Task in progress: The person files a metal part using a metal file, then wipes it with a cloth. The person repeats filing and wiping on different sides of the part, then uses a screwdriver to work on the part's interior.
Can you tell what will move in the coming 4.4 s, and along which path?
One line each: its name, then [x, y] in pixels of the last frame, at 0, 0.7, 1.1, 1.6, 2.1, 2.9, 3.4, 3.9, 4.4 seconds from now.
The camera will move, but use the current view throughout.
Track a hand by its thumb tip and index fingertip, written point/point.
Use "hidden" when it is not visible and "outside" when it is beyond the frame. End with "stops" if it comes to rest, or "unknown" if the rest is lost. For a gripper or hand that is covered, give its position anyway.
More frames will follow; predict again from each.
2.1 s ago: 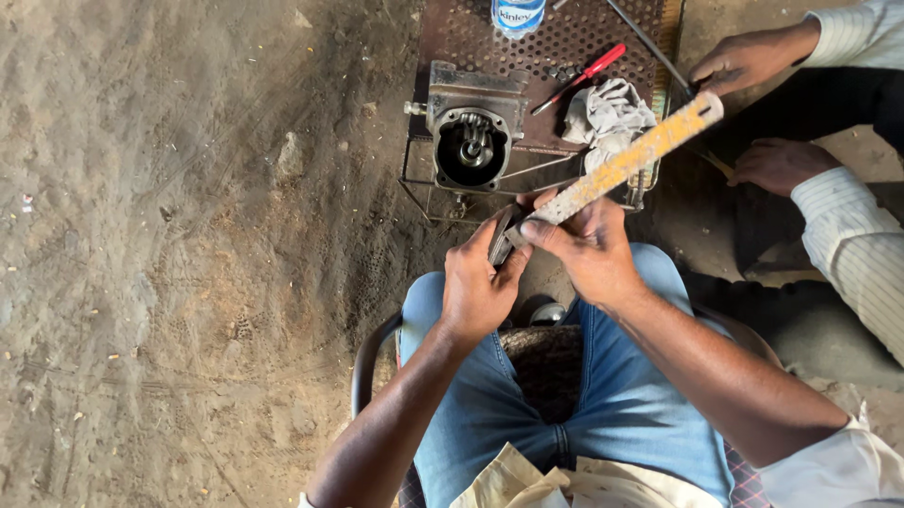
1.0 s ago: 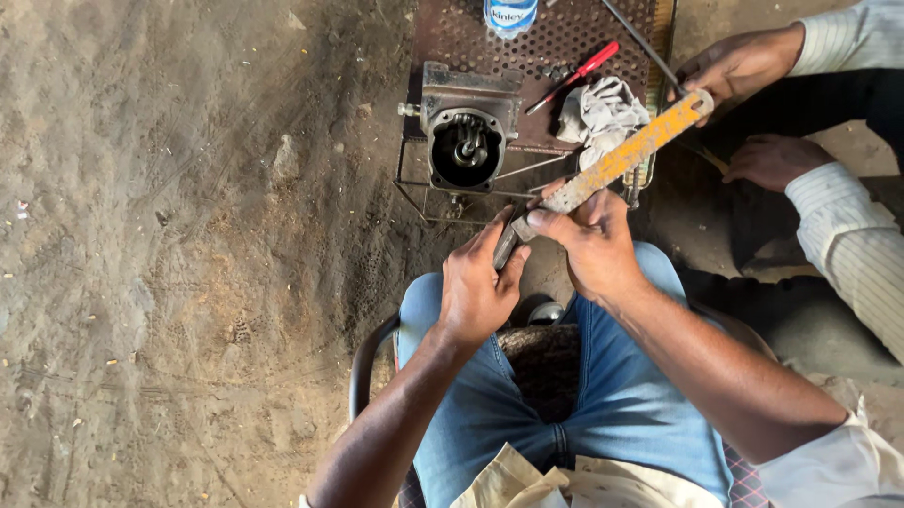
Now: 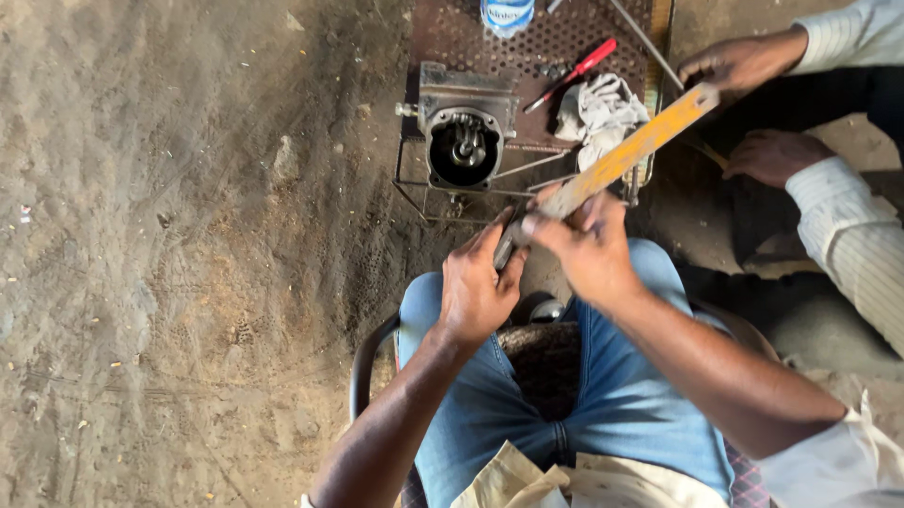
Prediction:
flat yellow and silver metal blade: [616, 162] [666, 121] [609, 155] [612, 153] [591, 158] [577, 142] [597, 120] [592, 137] [560, 138]
round grey metal cover plate: [507, 240] [502, 233] [510, 250] [508, 247] [499, 249] [486, 229] [491, 229] [521, 234] [514, 248]
left hand: [518, 258]/[509, 208] [520, 241]/[512, 221] [522, 266]/[506, 225] [520, 260]/[503, 219] [516, 256]/[502, 215] [466, 228]/[467, 198] [475, 212]/[468, 184] [556, 301]/[490, 187] [545, 296]/[484, 182]
right hand: [530, 227]/[542, 206] [573, 177]/[585, 153] [578, 172]/[578, 153] [564, 189]/[565, 166] [543, 204]/[545, 181] [566, 214]/[555, 194] [546, 215]/[549, 193] [558, 203]/[561, 186] [535, 222]/[535, 201]

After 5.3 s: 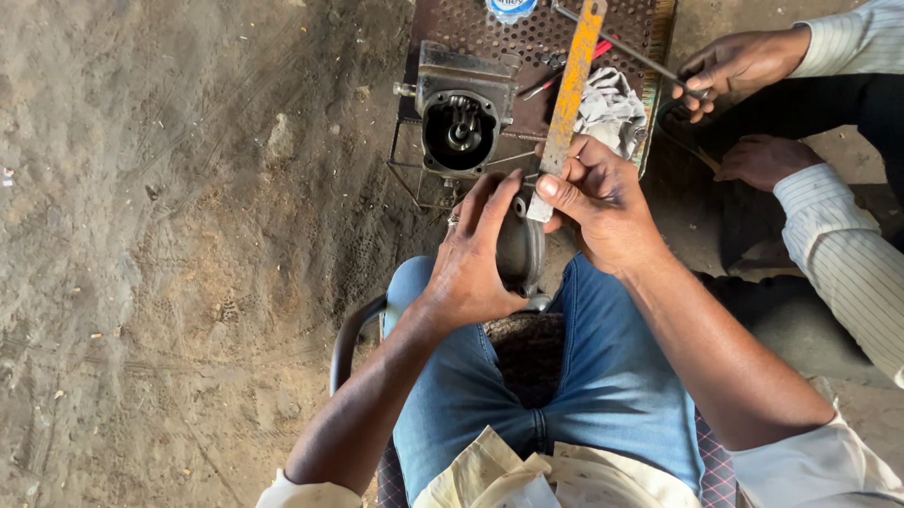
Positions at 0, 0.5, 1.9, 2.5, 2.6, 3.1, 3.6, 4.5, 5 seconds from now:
flat yellow and silver metal blade: [568, 107] [567, 104] [531, 141] [582, 110] [575, 108] [549, 116] [610, 96] [564, 113] [550, 114]
round grey metal cover plate: [521, 247] [509, 240] [486, 210] [485, 204] [487, 204] [488, 206] [519, 237] [492, 212] [491, 209]
left hand: [531, 294]/[512, 170] [527, 285]/[495, 165] [514, 261]/[468, 155] [512, 253]/[452, 147] [513, 254]/[456, 149] [511, 255]/[456, 147] [525, 283]/[512, 163] [514, 259]/[469, 153] [515, 258]/[466, 154]
right hand: [543, 181]/[550, 170] [533, 191]/[544, 181] [513, 213]/[516, 203] [532, 200]/[538, 182] [526, 202]/[532, 187] [527, 208]/[529, 197] [558, 168]/[563, 157] [527, 204]/[531, 187] [522, 216]/[524, 204]

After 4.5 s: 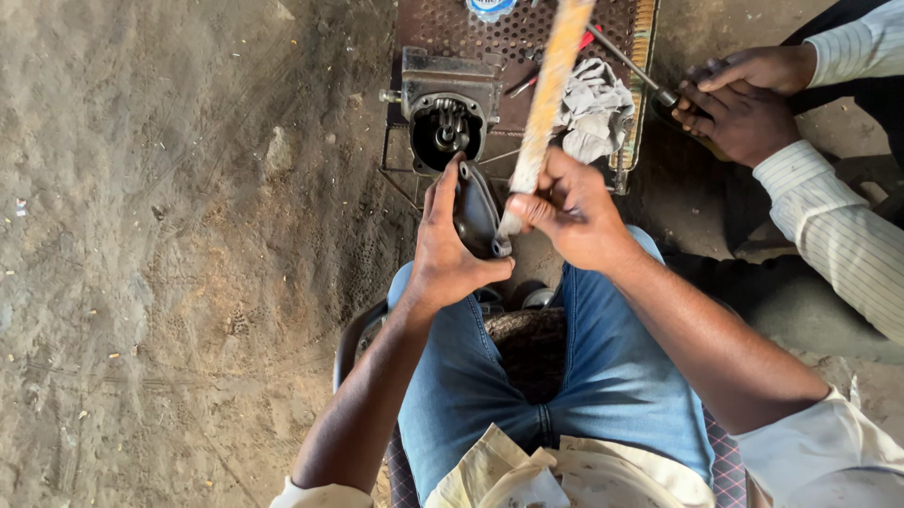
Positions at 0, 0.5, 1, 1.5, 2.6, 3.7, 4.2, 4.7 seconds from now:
flat yellow and silver metal blade: [544, 109] [530, 111] [578, 101] [606, 87] [619, 70] [583, 92] [518, 115] [506, 100]
round grey metal cover plate: [479, 212] [478, 209] [483, 221] [492, 227] [496, 221] [441, 212] [422, 218] [409, 217]
left hand: [504, 257]/[452, 154] [505, 257]/[450, 155] [513, 242]/[470, 153] [522, 265]/[481, 183] [531, 263]/[485, 174] [469, 247]/[428, 156] [352, 197]/[425, 150] [326, 200]/[411, 144]
right hand: [512, 202]/[516, 185] [508, 215]/[510, 202] [526, 192]/[531, 176] [532, 182]/[541, 159] [537, 178]/[545, 157] [555, 185]/[563, 148] [519, 180]/[534, 136] [526, 154]/[544, 138]

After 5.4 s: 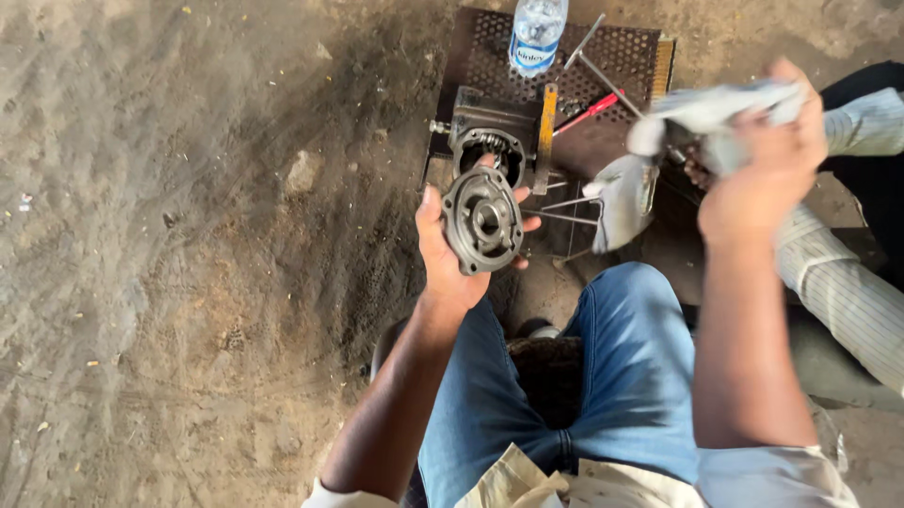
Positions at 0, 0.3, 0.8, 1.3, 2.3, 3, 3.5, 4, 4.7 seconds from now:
round grey metal cover plate: [483, 220] [500, 220] [532, 220] [536, 245] [517, 216] [518, 221] [507, 226] [507, 225] [503, 219]
crumpled white cloth rag: [678, 137] [529, 211] [603, 179] [592, 176] [495, 252] [551, 172] [535, 209] [533, 232] [530, 262]
left hand: [424, 192]/[488, 163] [483, 195]/[492, 161] [522, 226]/[529, 185] [492, 210]/[549, 185] [461, 195]/[521, 164] [474, 197]/[522, 172] [477, 194]/[519, 167] [481, 200]/[515, 166] [464, 204]/[503, 169]
right hand: [749, 124]/[763, 95] [553, 209]/[560, 178] [601, 182]/[598, 172] [605, 178]/[596, 183] [529, 231]/[518, 217] [553, 172]/[555, 163] [516, 210]/[528, 182] [534, 220]/[518, 212] [528, 216]/[517, 209]

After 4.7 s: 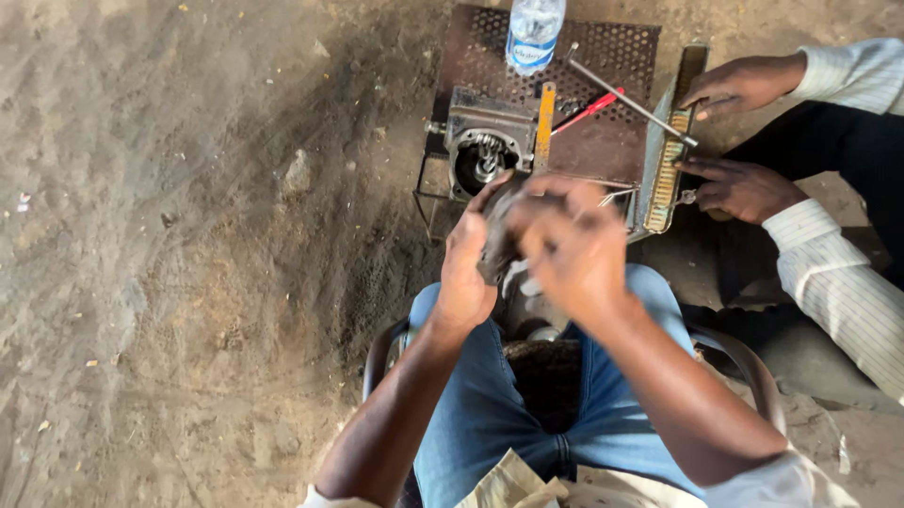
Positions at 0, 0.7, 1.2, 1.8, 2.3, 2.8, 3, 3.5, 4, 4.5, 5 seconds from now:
round grey metal cover plate: [501, 230] [506, 239] [488, 220] [467, 204] [466, 207] [464, 208] [462, 211] [468, 211] [472, 200] [471, 220] [472, 215]
crumpled white cloth rag: [528, 275] [550, 238] [531, 280] [507, 263] [520, 288] [510, 269] [518, 249] [525, 301] [560, 304] [509, 200] [560, 234]
left hand: [463, 215]/[503, 179] [487, 248]/[516, 181] [447, 230]/[486, 163] [404, 202]/[457, 157] [405, 204]/[454, 153] [406, 208]/[457, 162] [406, 202]/[458, 163] [404, 203]/[454, 161] [414, 206]/[464, 161] [425, 208]/[474, 162] [415, 204]/[464, 164]
right hand: [527, 228]/[516, 221] [538, 207]/[550, 203] [545, 220]/[549, 223] [497, 266]/[487, 249] [545, 256]/[524, 235] [523, 261]/[494, 252] [537, 267]/[504, 244] [530, 227]/[517, 202] [552, 229]/[545, 217] [507, 239]/[510, 198] [573, 213]/[570, 201]

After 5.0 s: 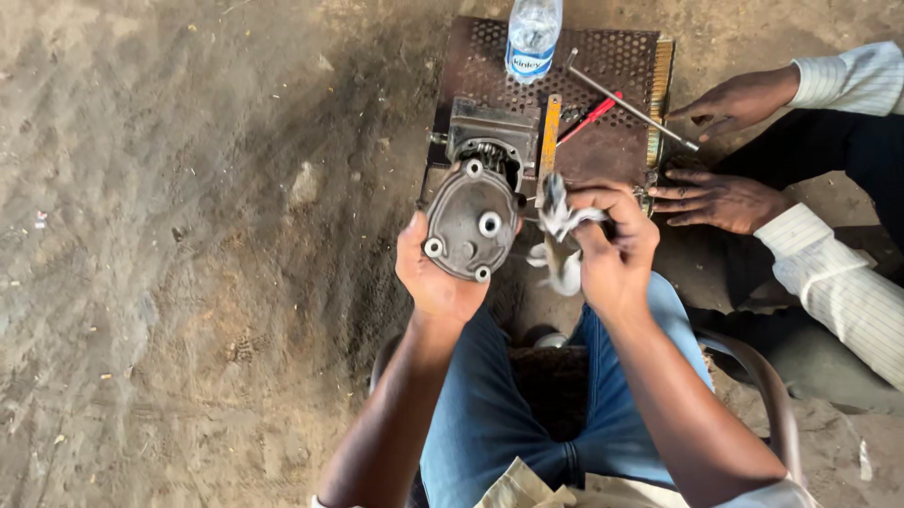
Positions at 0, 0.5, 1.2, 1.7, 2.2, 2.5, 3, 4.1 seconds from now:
round grey metal cover plate: [472, 222] [488, 242] [507, 246] [528, 228] [492, 240] [501, 250] [501, 247] [492, 243]
crumpled white cloth rag: [561, 237] [505, 216] [560, 212] [575, 179] [547, 214] [518, 203] [541, 256] [538, 243]
left hand: [415, 213]/[462, 172] [451, 224]/[493, 189] [464, 214]/[491, 199] [558, 263]/[514, 185] [462, 219]/[516, 205] [486, 228]/[516, 190] [493, 229]/[508, 190] [498, 245]/[491, 193]
right hand: [573, 217]/[569, 205] [509, 220]/[507, 199] [538, 213]/[542, 201] [565, 179]/[562, 185] [538, 194]/[537, 187] [524, 198]/[518, 192] [523, 232]/[523, 222] [515, 222]/[520, 219]

